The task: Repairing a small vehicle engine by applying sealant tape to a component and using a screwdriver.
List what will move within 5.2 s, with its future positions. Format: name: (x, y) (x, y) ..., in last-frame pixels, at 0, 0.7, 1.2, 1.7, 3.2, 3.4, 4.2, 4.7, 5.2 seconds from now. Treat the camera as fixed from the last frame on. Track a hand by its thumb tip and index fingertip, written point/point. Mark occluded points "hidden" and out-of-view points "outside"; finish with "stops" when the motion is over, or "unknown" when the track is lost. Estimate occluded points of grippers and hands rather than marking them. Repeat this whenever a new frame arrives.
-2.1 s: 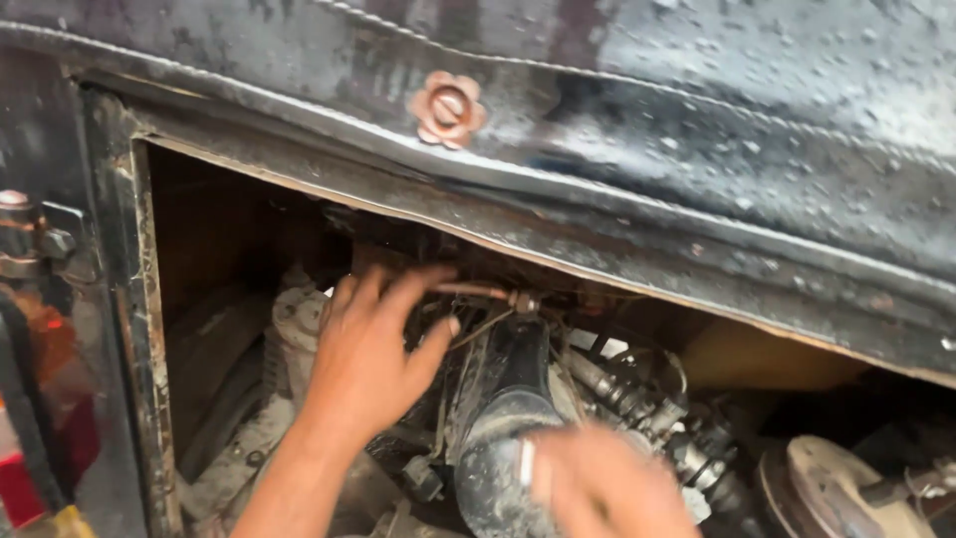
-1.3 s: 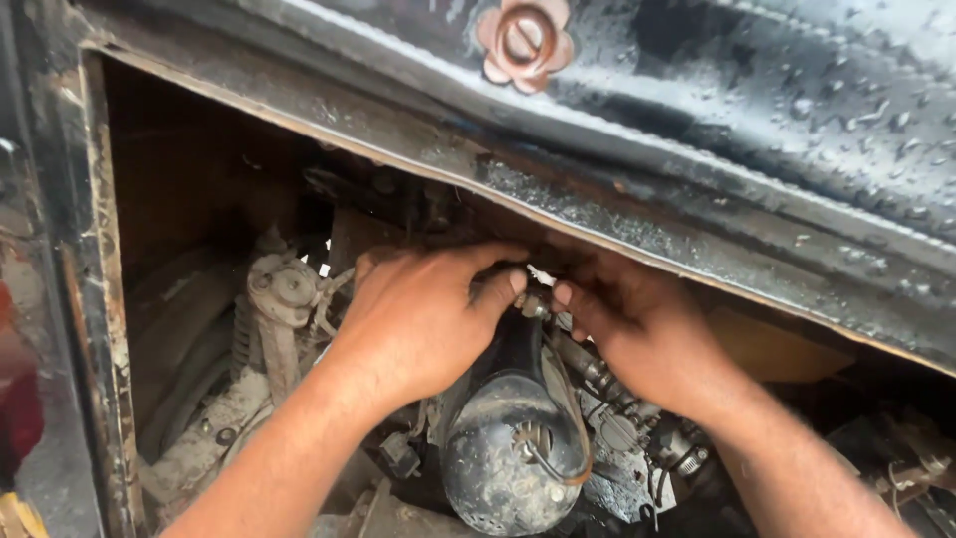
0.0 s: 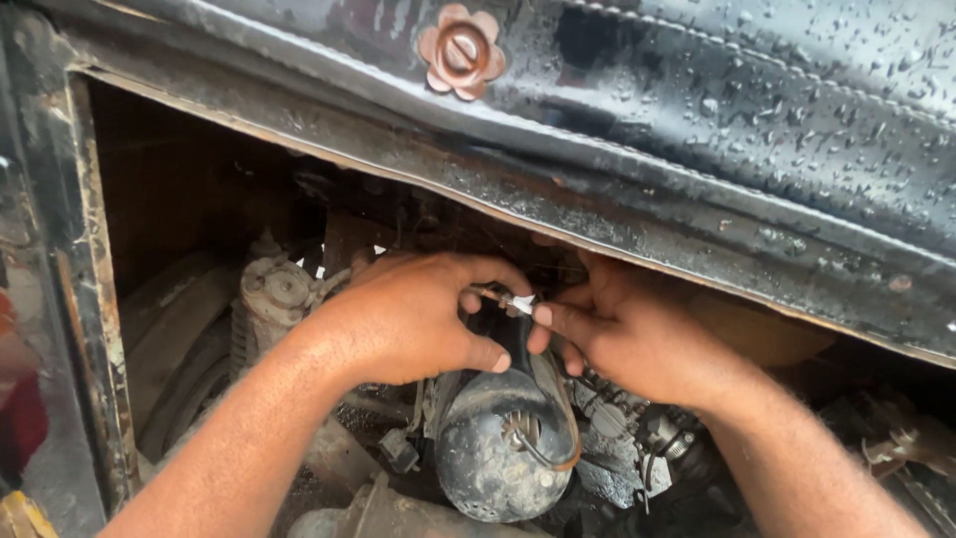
yellow-handled screwdriver: (535, 311) (526, 324) (558, 358) (570, 351) (584, 336) (572, 337) (528, 350) (565, 326) (568, 328)
white sealant tape: (521, 303) (517, 316) (515, 316) (514, 315) (516, 297) (512, 297) (505, 323) (510, 304) (509, 304)
left hand: (509, 373)/(525, 293) (514, 300)/(512, 287) (517, 307)/(511, 295) (517, 308)/(493, 271) (513, 309)/(504, 295) (510, 307)/(502, 292) (501, 304)/(515, 295) (508, 320)/(497, 283) (505, 324)/(501, 274)
right hand: (542, 315)/(540, 236) (523, 325)/(533, 245) (517, 329)/(511, 315) (538, 347)/(509, 312) (555, 312)/(544, 299) (563, 306)/(532, 289) (544, 356)/(516, 350) (545, 309)/(540, 314) (562, 316)/(545, 331)

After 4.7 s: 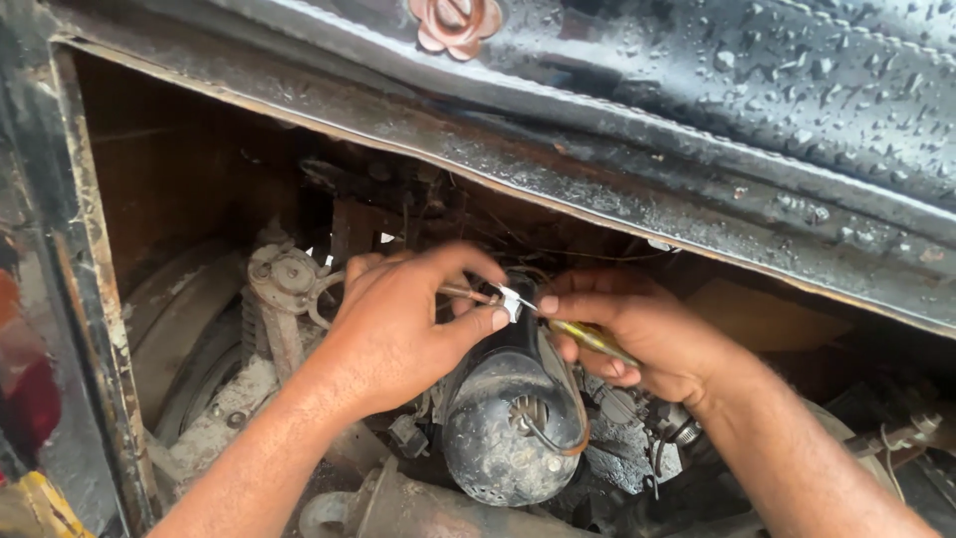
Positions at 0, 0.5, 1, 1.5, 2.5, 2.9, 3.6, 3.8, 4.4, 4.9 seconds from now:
yellow-handled screwdriver: (568, 326) (571, 328) (564, 352) (569, 364) (564, 330) (551, 349) (544, 343) (533, 346) (560, 351) (548, 327)
white sealant tape: (511, 303) (510, 303) (509, 316) (513, 314) (514, 311) (512, 319) (506, 316) (507, 316) (510, 324) (507, 316)
left hand: (509, 320)/(498, 281) (506, 325)/(502, 273) (501, 308)/(511, 300) (506, 330)/(512, 297) (510, 322)/(511, 288) (501, 323)/(512, 303) (512, 338)/(510, 305) (509, 339)/(510, 309) (515, 325)/(512, 313) (507, 324)/(505, 285)
right hand: (547, 308)/(543, 313) (564, 315)/(547, 331) (547, 367)/(517, 346) (549, 339)/(525, 361) (563, 331)/(554, 331) (552, 356)/(533, 353) (540, 352)/(531, 344) (536, 356)/(525, 356) (549, 325)/(531, 351) (551, 327)/(546, 338)

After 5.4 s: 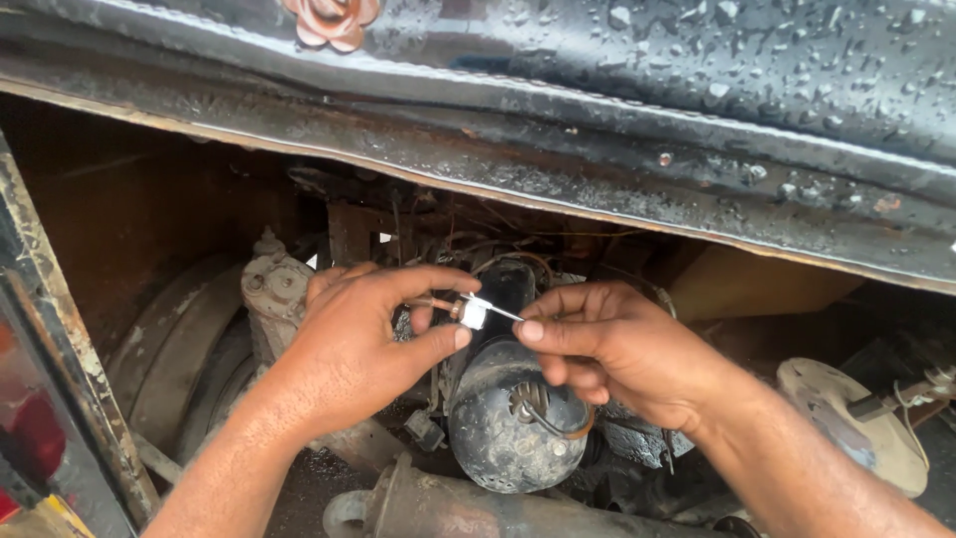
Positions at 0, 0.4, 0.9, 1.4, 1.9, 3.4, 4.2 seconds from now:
yellow-handled screwdriver: (529, 323) (532, 330) (530, 357) (512, 342) (516, 327) (500, 357) (522, 357)
copper pipe with threaded fitting: (448, 306) (446, 311) (449, 312) (447, 316) (447, 312) (445, 330) (433, 325)
white sealant tape: (474, 312) (473, 319) (473, 324) (474, 324) (473, 319) (466, 336) (460, 334)
left hand: (467, 341)/(472, 291) (473, 338)/(479, 303) (439, 329)/(471, 301) (471, 345)/(478, 310) (468, 338)/(464, 271) (444, 332)/(470, 320) (464, 362)/(470, 323)
right hand: (527, 330)/(526, 339) (519, 344)/(518, 345) (507, 384)/(520, 406) (516, 336)/(515, 366) (522, 333)/(519, 332) (505, 361)/(508, 400) (508, 336)/(507, 366)

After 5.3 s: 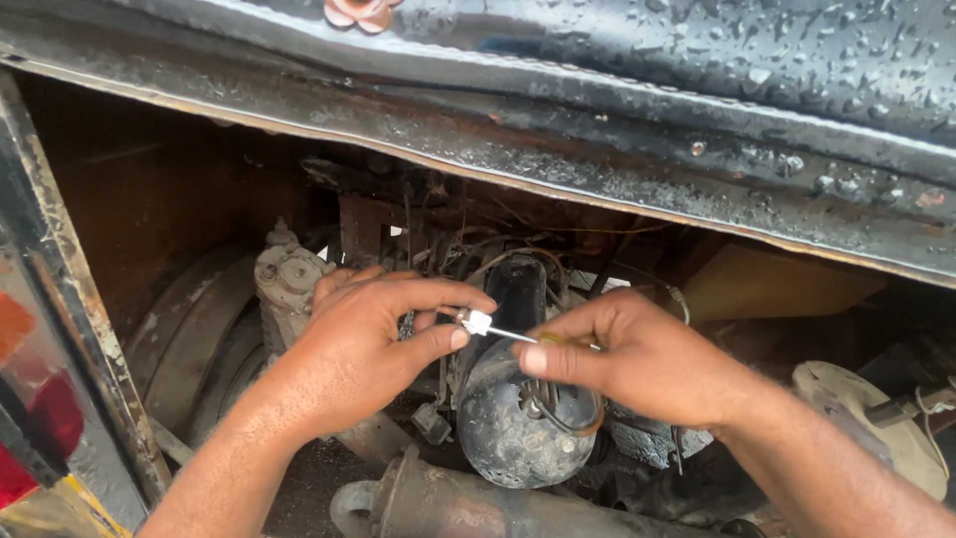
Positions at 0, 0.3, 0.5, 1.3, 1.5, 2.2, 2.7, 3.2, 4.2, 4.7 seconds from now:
yellow-handled screwdriver: (545, 341) (523, 338) (525, 347) (539, 342) (541, 335) (519, 403) (521, 394) (588, 328) (549, 289) (556, 330)
copper pipe with threaded fitting: (454, 312) (457, 308) (459, 313) (448, 311) (452, 312) (460, 305) (454, 287) (452, 265) (459, 280) (459, 285)
white sealant tape: (478, 321) (483, 316) (483, 322) (474, 318) (475, 320) (483, 311) (467, 290) (470, 270) (467, 282) (464, 287)
left hand: (475, 343)/(489, 304) (456, 349)/(484, 307) (450, 345)/(491, 304) (479, 351)/(474, 284) (477, 353)/(466, 287) (465, 333)/(488, 293) (465, 296)/(473, 273) (447, 303)/(468, 294) (471, 294)/(475, 255) (466, 291)/(471, 263)
right hand: (529, 363)/(521, 365) (526, 347)/(502, 345) (532, 346)/(530, 370) (524, 344)/(523, 347) (538, 319)/(526, 341) (502, 431)/(497, 413) (523, 407)/(525, 414) (544, 342)/(559, 326) (523, 308)/(535, 269) (550, 352)/(542, 310)

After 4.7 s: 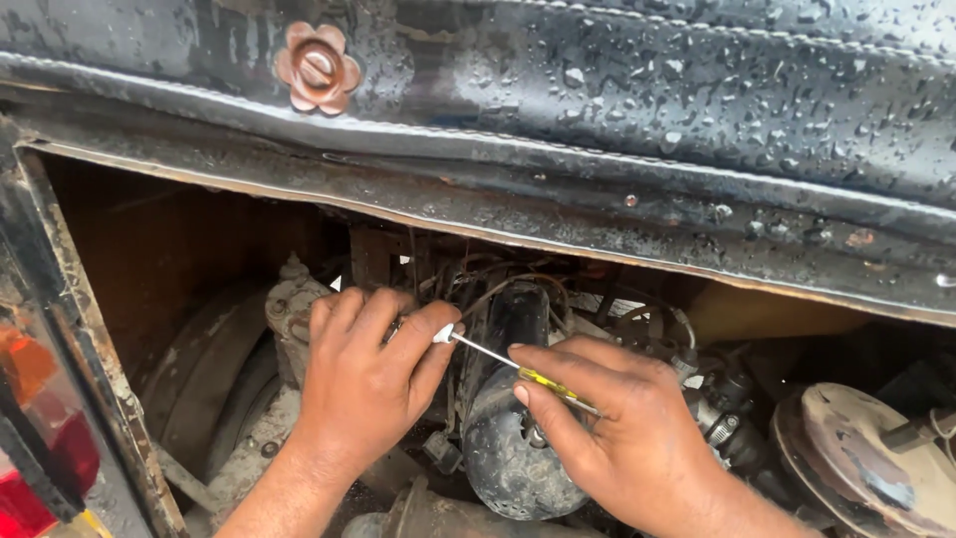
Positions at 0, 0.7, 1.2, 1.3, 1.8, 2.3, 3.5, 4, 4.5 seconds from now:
yellow-handled screwdriver: (529, 374) (530, 363) (491, 348) (499, 357) (496, 386) (542, 343) (507, 377) (499, 381) (510, 367)
copper pipe with threaded fitting: (439, 332) (439, 344) (439, 335) (440, 345) (443, 358) (422, 343) (422, 341) (425, 348) (416, 355)
white sealant tape: (444, 333) (443, 344) (444, 335) (445, 345) (449, 358) (428, 343) (428, 341) (431, 348) (422, 355)
left hand: (447, 337)/(449, 311) (451, 351)/(449, 322) (450, 348)/(449, 320) (452, 354)/(449, 324) (455, 370)/(456, 341) (445, 347)/(437, 325) (441, 354)/(435, 327) (439, 361)/(436, 334) (433, 369)/(430, 340)
right hand: (524, 394)/(515, 354) (519, 377)/(518, 371) (545, 388)/(510, 341) (540, 362)/(508, 336) (518, 395)/(498, 423) (540, 375)/(540, 337) (516, 413)/(474, 349) (488, 397)/(475, 378) (549, 381)/(489, 341)

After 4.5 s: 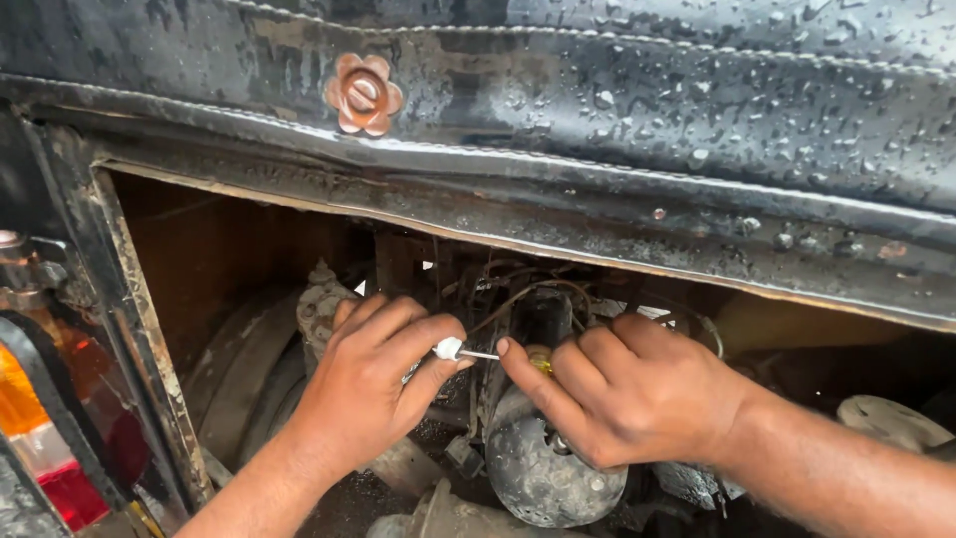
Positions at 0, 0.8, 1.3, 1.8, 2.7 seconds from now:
yellow-handled screwdriver: (535, 362) (486, 357) (538, 349) (482, 363) (523, 371)
right hand: (575, 377)/(513, 335) (515, 393)/(497, 354) (563, 385)/(550, 339) (511, 403)/(493, 356) (558, 415)/(504, 358)

